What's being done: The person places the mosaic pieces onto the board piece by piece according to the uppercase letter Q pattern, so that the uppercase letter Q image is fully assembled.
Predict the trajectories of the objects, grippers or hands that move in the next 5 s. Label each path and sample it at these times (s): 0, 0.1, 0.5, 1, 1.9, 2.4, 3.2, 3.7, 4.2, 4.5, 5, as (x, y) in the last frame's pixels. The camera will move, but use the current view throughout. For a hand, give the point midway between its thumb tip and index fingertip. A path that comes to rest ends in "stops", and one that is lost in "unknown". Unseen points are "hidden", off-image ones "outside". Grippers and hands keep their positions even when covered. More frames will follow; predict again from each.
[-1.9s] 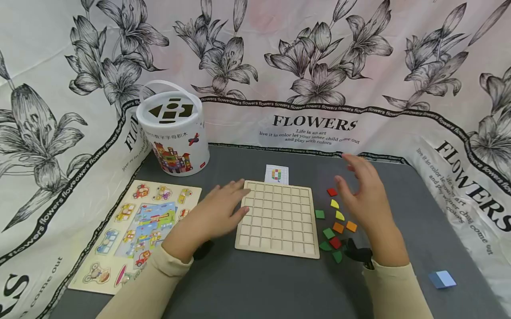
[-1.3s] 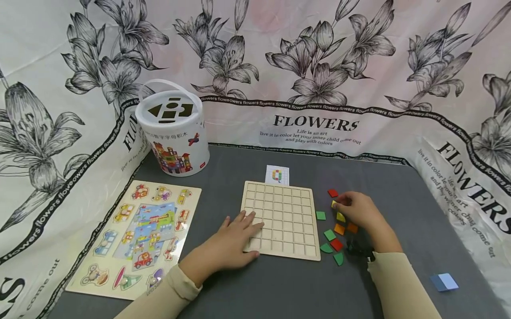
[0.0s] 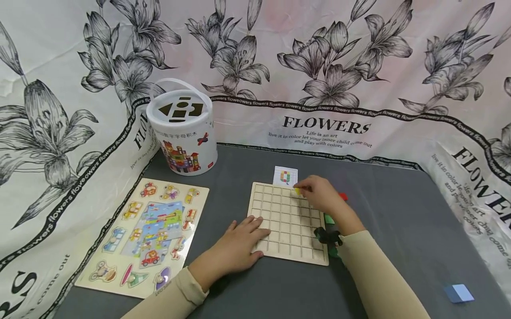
yellow quarter-circle tile: (297, 191) (286, 193) (276, 196) stops
red square tile: (343, 197) (343, 197) (343, 197) (343, 197) (340, 197) (303, 193) (286, 200) stops
yellow quarter-circle tile: (350, 221) (350, 221) (350, 221) (350, 221) (350, 221) (350, 221) (350, 221) (350, 221) (350, 221) (349, 220) (344, 213)
right hand: (301, 188) (291, 190) (280, 194) (280, 196) (343, 197) (307, 187) (289, 196) (289, 196) (350, 204) (350, 218) (343, 212)

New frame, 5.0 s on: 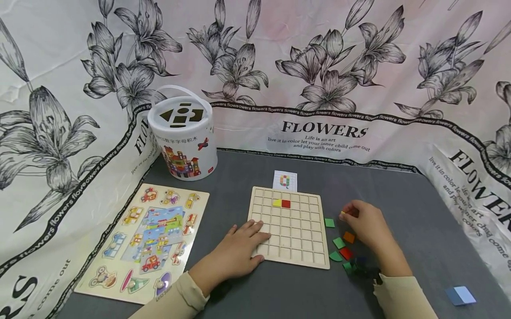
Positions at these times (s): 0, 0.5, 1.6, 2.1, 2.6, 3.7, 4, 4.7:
yellow quarter-circle tile: (344, 215) (297, 202) stops
green square tile: (329, 222) (329, 222) (329, 222) (329, 222) (329, 222) (305, 205) (296, 210) (295, 214)
right hand: (343, 215) (298, 198) (302, 197) (358, 222) (352, 229) (310, 204) (300, 208) (300, 212)

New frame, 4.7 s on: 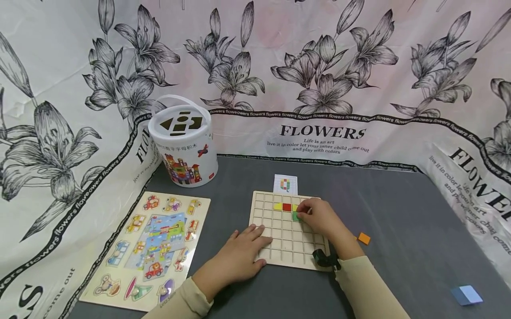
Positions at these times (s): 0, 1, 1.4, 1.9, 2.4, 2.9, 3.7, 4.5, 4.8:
green square tile: (341, 244) (341, 244) (340, 243) (342, 245) (309, 220) (296, 222) stops
right hand: (300, 214) (338, 229) (341, 243) (346, 245) (314, 220) (301, 220) (300, 223) (363, 234) (364, 235)

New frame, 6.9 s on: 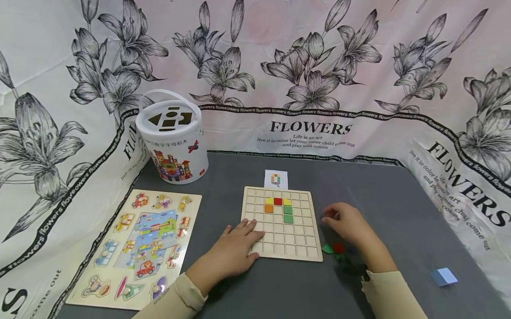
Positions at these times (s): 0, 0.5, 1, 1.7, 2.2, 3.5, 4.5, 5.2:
orange square tile: (340, 228) (340, 227) (318, 215) (269, 214) stops
green quarter-circle tile: (327, 249) (327, 249) (327, 249) hidden hidden (327, 245) (268, 224) (267, 224)
right hand: (324, 217) (339, 228) (321, 213) (273, 212) (272, 215) (330, 247) (273, 224) (272, 226)

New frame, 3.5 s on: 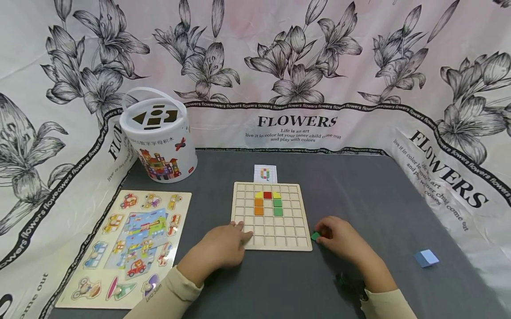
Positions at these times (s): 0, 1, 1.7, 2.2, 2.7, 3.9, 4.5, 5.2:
green quarter-circle tile: (315, 236) (258, 218) stops
red square tile: (326, 236) (326, 236) (326, 236) (326, 236) (325, 235) (266, 216) stops
right hand: (318, 237) (263, 217) (262, 219) (319, 219) (329, 233) (271, 215) (271, 218) (315, 229)

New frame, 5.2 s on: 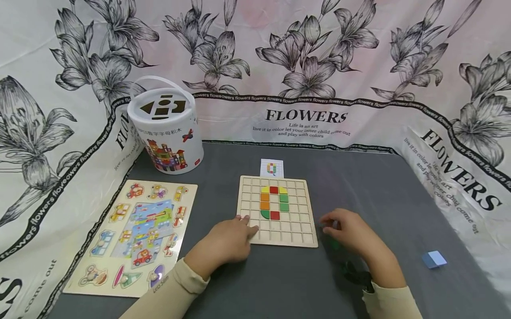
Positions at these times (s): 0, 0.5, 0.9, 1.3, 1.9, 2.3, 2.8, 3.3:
green quarter-circle tile: hidden (334, 245) (325, 234) (288, 213) (284, 216) stops
small dark blue tile: (346, 236) (346, 236) (346, 236) (346, 236) (346, 236) (346, 236) (347, 236) (304, 223)
right hand: (323, 226) (336, 246) (328, 234) (294, 211) (286, 214) (315, 204) (349, 235) (309, 227)

